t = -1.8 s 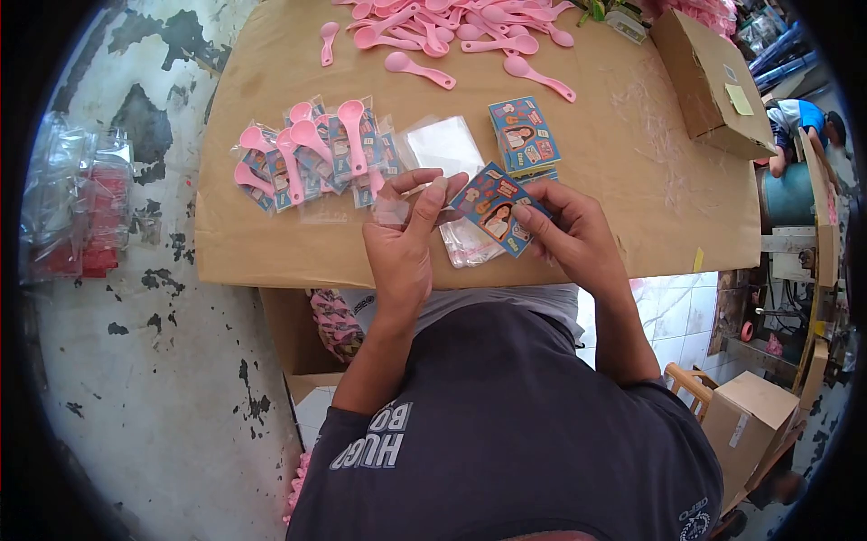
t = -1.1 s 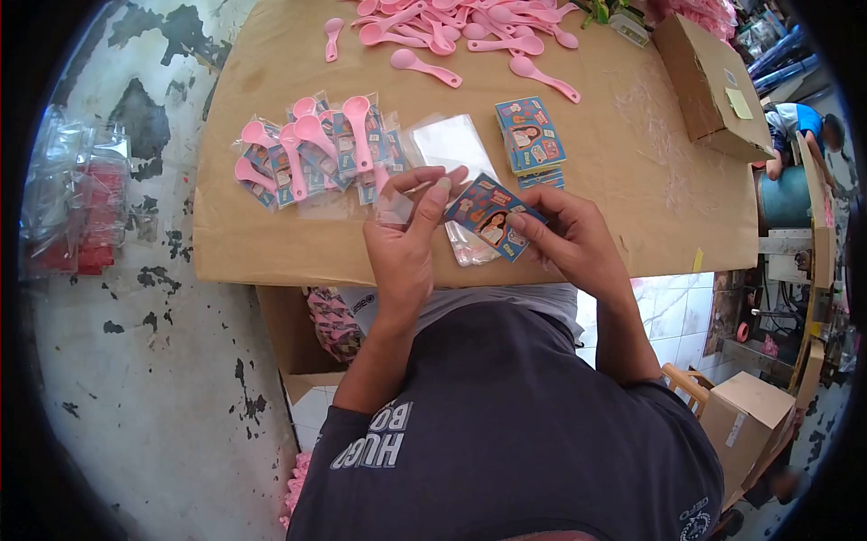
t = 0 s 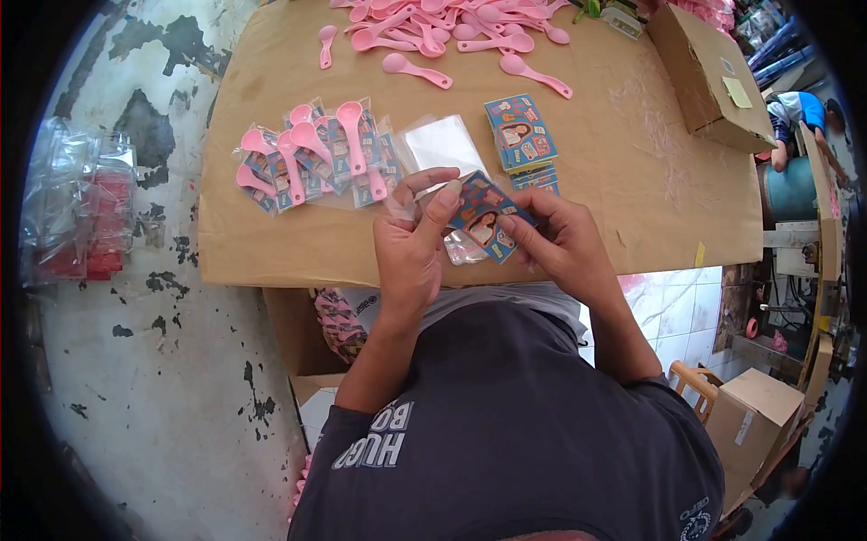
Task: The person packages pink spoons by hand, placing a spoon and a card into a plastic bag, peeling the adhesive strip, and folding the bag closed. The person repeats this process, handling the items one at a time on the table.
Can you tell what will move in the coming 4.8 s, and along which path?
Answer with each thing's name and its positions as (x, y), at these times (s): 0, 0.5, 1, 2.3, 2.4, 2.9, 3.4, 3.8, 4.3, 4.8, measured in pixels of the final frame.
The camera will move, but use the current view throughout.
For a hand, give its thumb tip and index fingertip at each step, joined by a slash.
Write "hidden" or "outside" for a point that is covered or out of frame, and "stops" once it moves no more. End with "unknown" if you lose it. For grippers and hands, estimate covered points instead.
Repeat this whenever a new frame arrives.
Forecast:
blue printed card: (481, 216) (465, 207) (448, 201) (352, 221) (352, 219) (323, 221) (346, 205) (412, 215) (432, 207) (407, 215)
clear plastic bag: (438, 207) (464, 211) (454, 206) (369, 229) (369, 228) (333, 223) (366, 210) (428, 224) (448, 217) (417, 225)
pink plastic spoon: (534, 74) (534, 74) (534, 74) (534, 74) (534, 74) (552, 68) (441, 228) (408, 207) (425, 196) (405, 196)
left hand: (448, 188)/(451, 168) (453, 194)/(457, 179) (463, 191)/(457, 147) (332, 187)/(352, 164) (336, 189)/(357, 167) (302, 197)/(316, 169) (310, 188)/(332, 152) (377, 178)/(414, 153) (404, 172)/(437, 153) (391, 175)/(421, 155)
right hand: (505, 218)/(501, 214) (506, 206)/(508, 194) (482, 208)/(472, 189) (641, 65)/(651, 51) (627, 57)/(632, 37) (576, 91)/(573, 72) (494, 241)/(479, 228) (471, 230)/(482, 215) (474, 234)/(494, 197) (467, 246)/(474, 201)

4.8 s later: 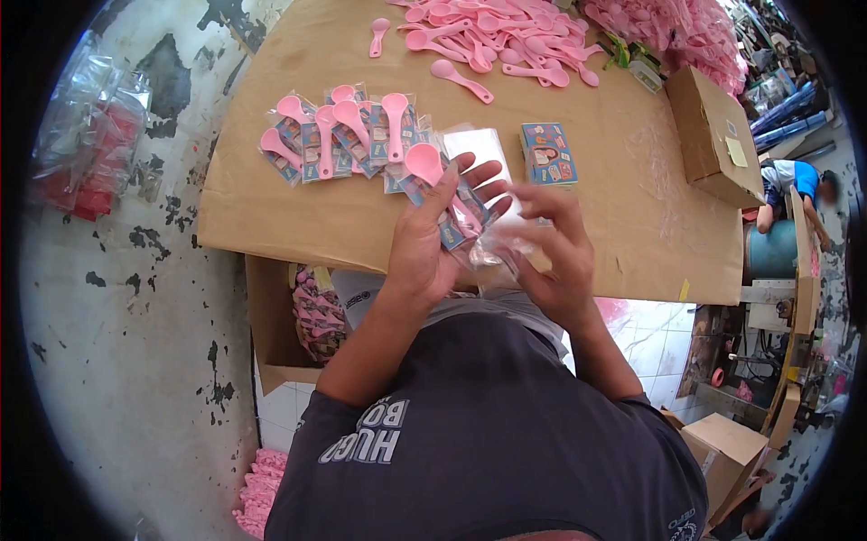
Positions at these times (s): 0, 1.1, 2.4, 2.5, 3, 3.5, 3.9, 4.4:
blue printed card: (447, 206) (489, 239) (496, 264) (496, 265) (499, 268) (493, 244) (501, 243) (499, 251)
clear plastic bag: (455, 216) (488, 230) (502, 251) (499, 251) (506, 261) (494, 241) stops
thin adhesive backing strip: hidden hidden (542, 184) (536, 186) (548, 191) (562, 216) hidden hidden
left hand: (444, 165)/(469, 154) (498, 209)/(499, 176) (515, 240)/(505, 177) (512, 242)/(505, 178) (507, 253)/(506, 194) (500, 220)/(506, 205) (492, 216)/(497, 197) (483, 222)/(487, 202)
right hand: (505, 241)/(525, 200) (522, 221)/(535, 178) (575, 191)/(583, 171) (547, 196)/(549, 178) (561, 182)/(569, 171) (585, 214)/(578, 205) (538, 220)/(533, 210) (536, 219)/(529, 207)

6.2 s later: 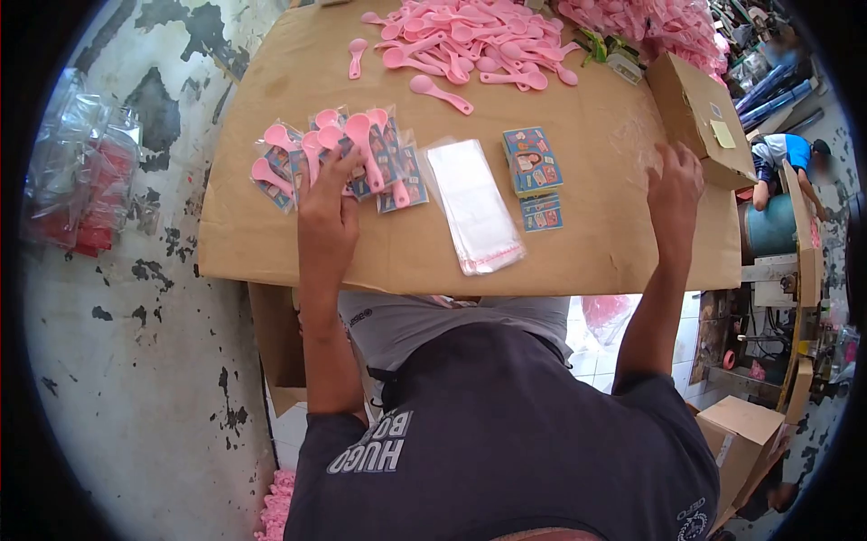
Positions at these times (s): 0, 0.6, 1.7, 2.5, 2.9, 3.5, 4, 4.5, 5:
thin adhesive backing strip: hidden hidden (629, 208) (633, 209) (632, 207) (631, 207) (643, 208) (665, 208) hidden
left hand: (342, 189)/(361, 153) (412, 379)/(431, 367) (386, 439)/(383, 433) (389, 437)/(384, 430) (388, 440)/(383, 433) (386, 445)/(380, 437) (349, 459)/(348, 458) (344, 316)/(346, 316) (393, 319)/(397, 301)
right hand: (649, 157)/(663, 143) (648, 180)/(650, 170) (641, 207)/(637, 200) (643, 210)/(639, 202) (643, 209)/(640, 201) (641, 207)/(638, 199) (658, 210)/(659, 197) (680, 200)/(679, 187) (699, 217)/(694, 224)

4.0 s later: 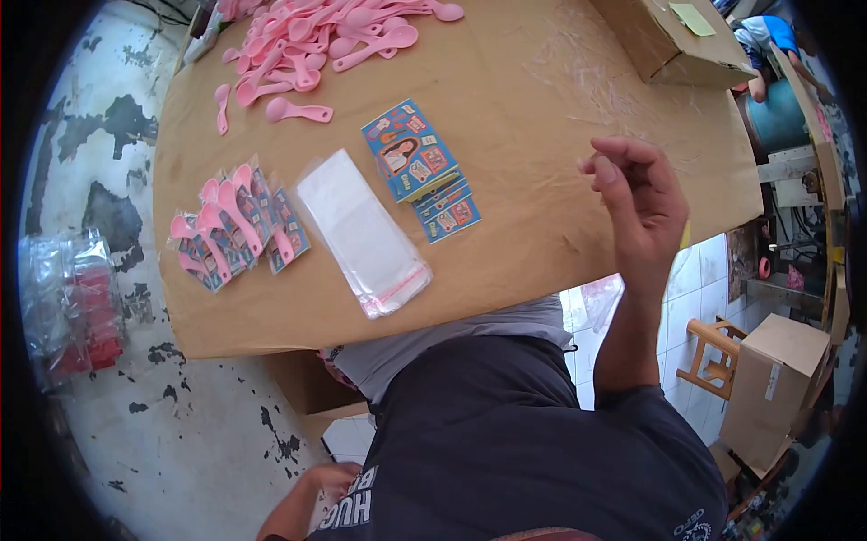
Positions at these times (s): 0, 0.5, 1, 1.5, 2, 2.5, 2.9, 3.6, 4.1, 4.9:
thin adhesive backing strip: (584, 166) (627, 152) hidden hidden hidden hidden hidden hidden hidden hidden
pile of pink spoons: (322, 38) (322, 38) (322, 38) (322, 38) (313, 28) (295, 46) (323, 31) (296, 51) (295, 72) (295, 72)
left hand: (365, 480)/(368, 476) (316, 355)/(319, 353) (361, 345)/(360, 325) (342, 320)/(338, 303) (338, 315)/(330, 300) (344, 313)/(340, 296) (343, 312)/(338, 298) (346, 308)/(339, 290) (344, 307)/(340, 290) (371, 369)/(359, 332)
right hand: (609, 163)/(608, 140) (647, 135)/(642, 113) (671, 190)/(665, 203) (465, 39)/(479, 19) (340, 15)/outside (322, 11)/outside outside (340, 3)/outside (369, 306)/(360, 274) (373, 255)/(377, 244)

